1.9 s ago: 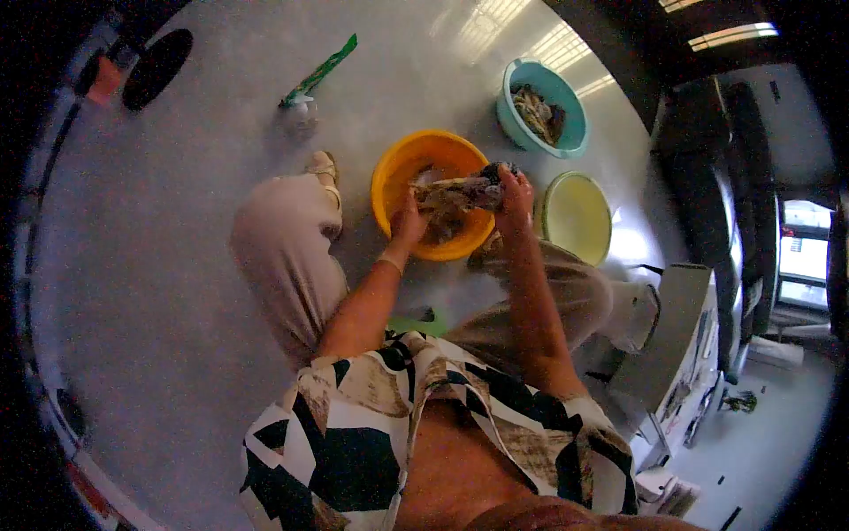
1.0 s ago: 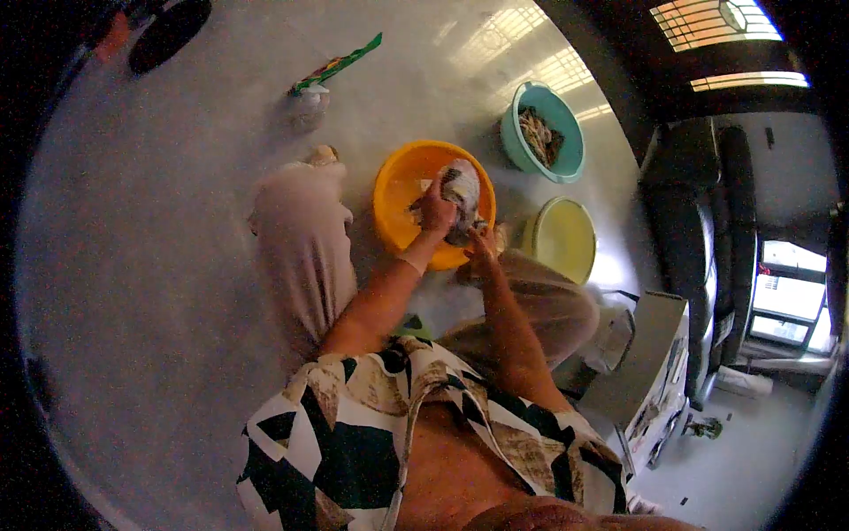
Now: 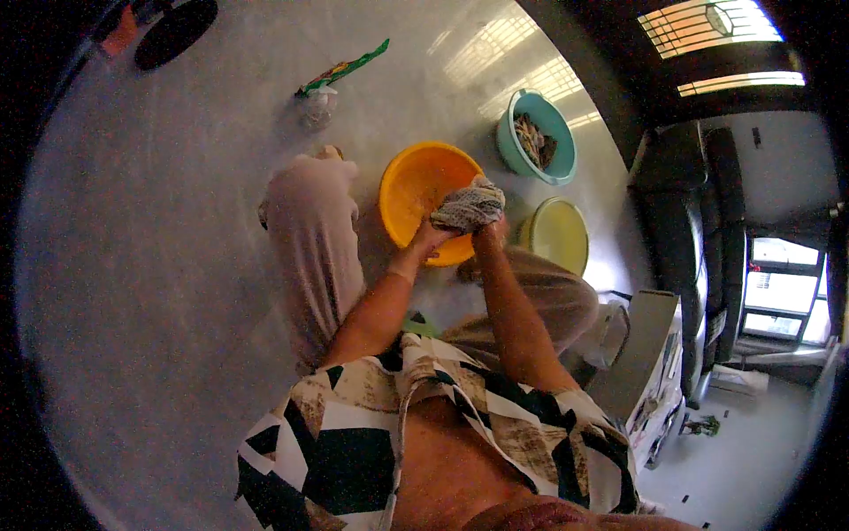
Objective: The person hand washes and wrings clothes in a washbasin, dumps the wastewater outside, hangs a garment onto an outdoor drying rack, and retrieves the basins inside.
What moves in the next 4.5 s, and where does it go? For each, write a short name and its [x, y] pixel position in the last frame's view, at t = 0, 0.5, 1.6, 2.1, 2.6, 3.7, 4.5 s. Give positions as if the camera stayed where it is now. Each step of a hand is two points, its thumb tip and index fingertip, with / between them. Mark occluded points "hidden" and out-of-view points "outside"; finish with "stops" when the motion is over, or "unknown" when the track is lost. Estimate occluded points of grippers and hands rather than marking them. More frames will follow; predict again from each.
gray patterned garment: [468, 207] [458, 206] [482, 219] [469, 225] [475, 222] [499, 214] [480, 216]
left hand: [457, 231]/[440, 207] [447, 196]/[470, 204] [478, 217]/[489, 214] [473, 214]/[471, 208] [482, 207]/[471, 198] [502, 214]/[507, 213] [494, 220]/[493, 206]
right hand: [489, 201]/[487, 194] [463, 210]/[476, 195] [500, 205]/[476, 198] [458, 192]/[461, 195] [471, 182]/[482, 181] [508, 185]/[502, 172] [466, 197]/[466, 190]

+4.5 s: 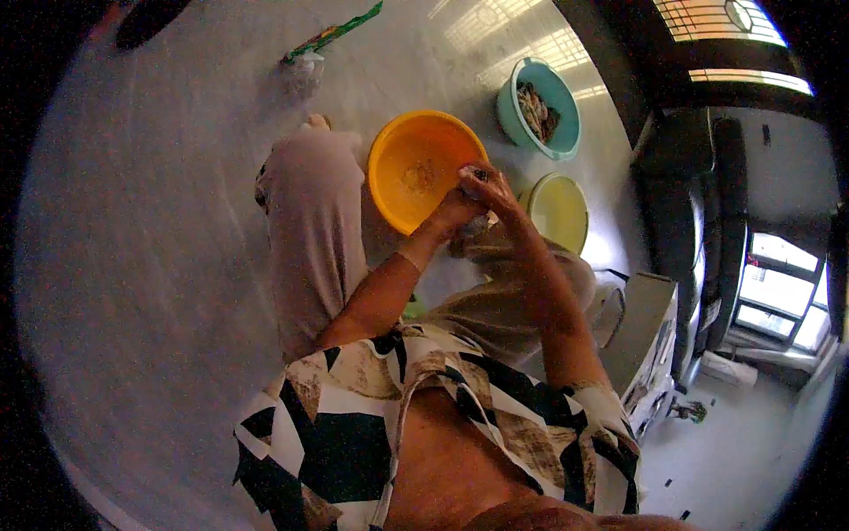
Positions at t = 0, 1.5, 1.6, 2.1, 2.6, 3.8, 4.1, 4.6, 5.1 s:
gray patterned garment: [475, 196] hidden hidden [445, 191] [547, 143] [546, 123] stops
dark red garment: hidden [554, 287] [554, 287] [554, 287] [554, 287] [554, 287] [554, 287] [560, 279] [635, 265]
left hand: [492, 204]/[490, 187] [537, 249]/[542, 250] [529, 256]/[532, 256] [523, 244]/[526, 241] [573, 192]/[596, 168] [449, 197]/[439, 187] [349, 242]/[349, 231] [388, 233]/[388, 226] [430, 195]/[431, 184]
right hand: [460, 177]/[461, 168] [479, 204]/[473, 195] [459, 200]/[456, 200] [478, 196]/[470, 197] [601, 161]/[591, 145] [590, 249]/[588, 246] [560, 281]/[566, 297] [568, 289]/[563, 290] [650, 269]/[655, 260]

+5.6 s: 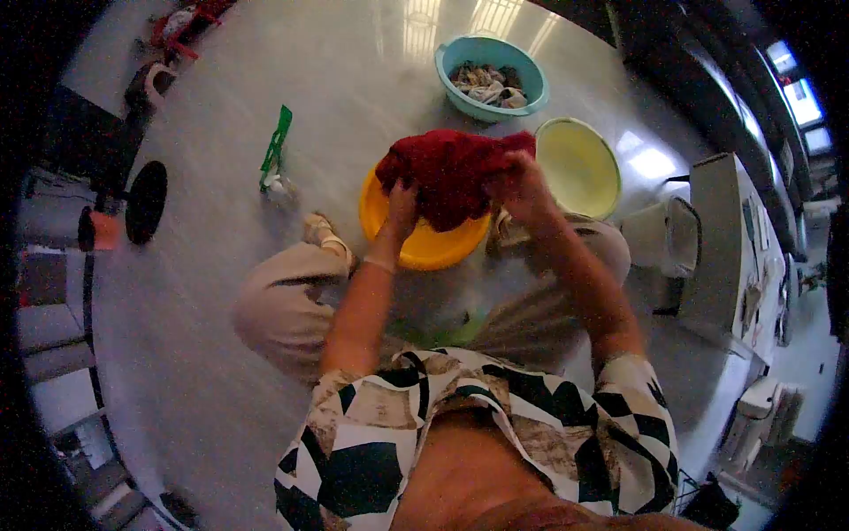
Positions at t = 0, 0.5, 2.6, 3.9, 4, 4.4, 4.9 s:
dark red garment: [451, 173] [405, 233] [412, 247] [402, 233] [402, 234] [422, 233] [403, 212]
left hand: [421, 175]/[422, 167] [400, 242]/[379, 216] [390, 219]/[387, 227] [404, 223]/[396, 207] [402, 225]/[394, 206] [420, 250]/[415, 238] [429, 215]/[415, 213]
right hand: [504, 163]/[493, 160] [415, 224]/[423, 196] [425, 221]/[406, 218] [404, 220]/[411, 199] [410, 223]/[418, 200] [424, 219]/[425, 225] [416, 200]/[404, 196]

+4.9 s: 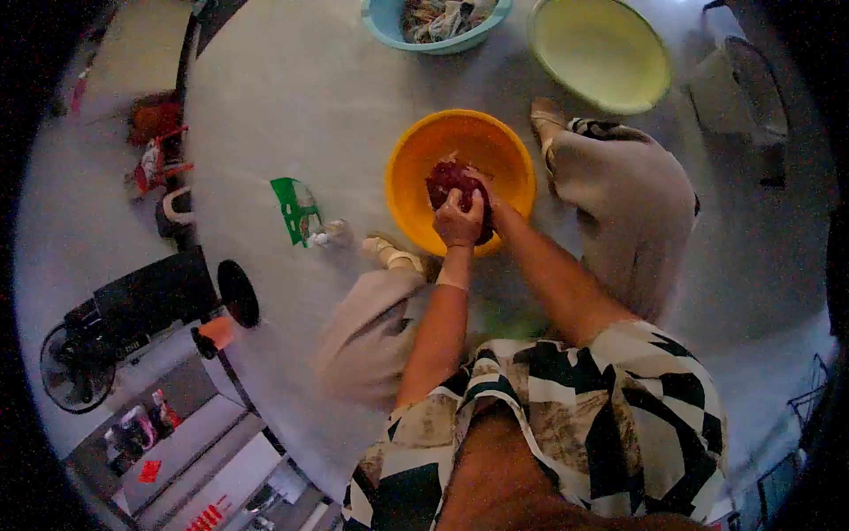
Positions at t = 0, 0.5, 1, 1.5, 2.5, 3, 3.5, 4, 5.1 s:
dark red garment: [456, 192] [433, 200] [465, 200] [474, 211] [477, 206] [476, 194] [488, 198] [474, 206] [469, 200]
left hand: [477, 190]/[464, 192] [410, 178]/[401, 183] [467, 237]/[461, 224] [452, 203]/[432, 199] [463, 191]/[460, 201] [443, 218]/[434, 210] [476, 207]/[459, 196] [484, 208]/[473, 212] [447, 221]/[431, 213]
right hand: [463, 172]/[451, 173] [435, 175]/[427, 172] [467, 174]/[473, 183] [489, 207]/[510, 184] [480, 179]/[473, 186] [498, 171]/[506, 178] [487, 211]/[509, 205] [482, 203]/[484, 203] [488, 184]/[494, 152]

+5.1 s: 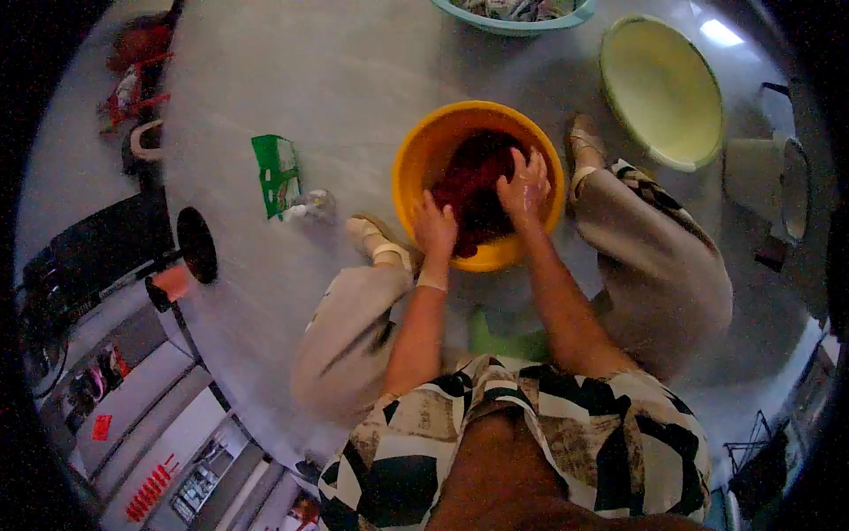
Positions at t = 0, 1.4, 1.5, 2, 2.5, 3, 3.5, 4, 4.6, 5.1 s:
dark red garment: [475, 190] [476, 205] [477, 202] [460, 212] [474, 191] [472, 183] [463, 186] [454, 223] [457, 221] [468, 196]
left hand: [445, 206]/[429, 194] [512, 227]/[502, 218] [518, 232]/[510, 225] [429, 201]/[425, 200] [444, 193]/[429, 183] [473, 183]/[458, 168] [460, 203]/[447, 193] [430, 212]/[445, 198] [475, 209]/[471, 203] [470, 194]/[467, 200]
right hand: [501, 179]/[515, 147] [503, 182]/[482, 178] [497, 178]/[474, 179] [462, 191]/[461, 180] [491, 177]/[506, 155] [474, 166]/[477, 146] [475, 191]/[476, 176] [442, 236]/[443, 213] [492, 185]/[470, 193] [483, 185]/[460, 181]

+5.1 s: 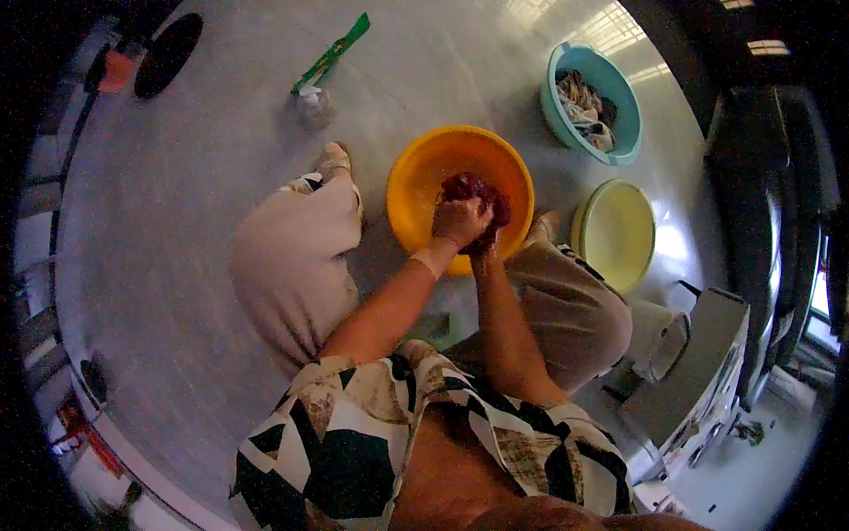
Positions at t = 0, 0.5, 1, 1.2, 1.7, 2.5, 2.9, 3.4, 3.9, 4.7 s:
dark red garment: [478, 206] [450, 201] [463, 194] [468, 215] [490, 221] [460, 204] [461, 212] [486, 221] [473, 195] [462, 222]
left hand: [487, 205]/[474, 208] [422, 178]/[407, 171] [462, 195]/[456, 166] [463, 225]/[467, 204] [508, 228]/[491, 218] [441, 188]/[426, 174] [465, 204]/[461, 180] [509, 254]/[505, 239] [461, 191]/[459, 177] [469, 218]/[469, 201]
right hand: [495, 207]/[478, 192] [485, 208]/[485, 209] [473, 211]/[473, 216] [500, 213]/[480, 206] [497, 212]/[486, 200] [492, 209]/[505, 218] [489, 215]/[481, 221] [487, 218]/[474, 210] [480, 200]/[476, 200] [497, 204]/[480, 211]

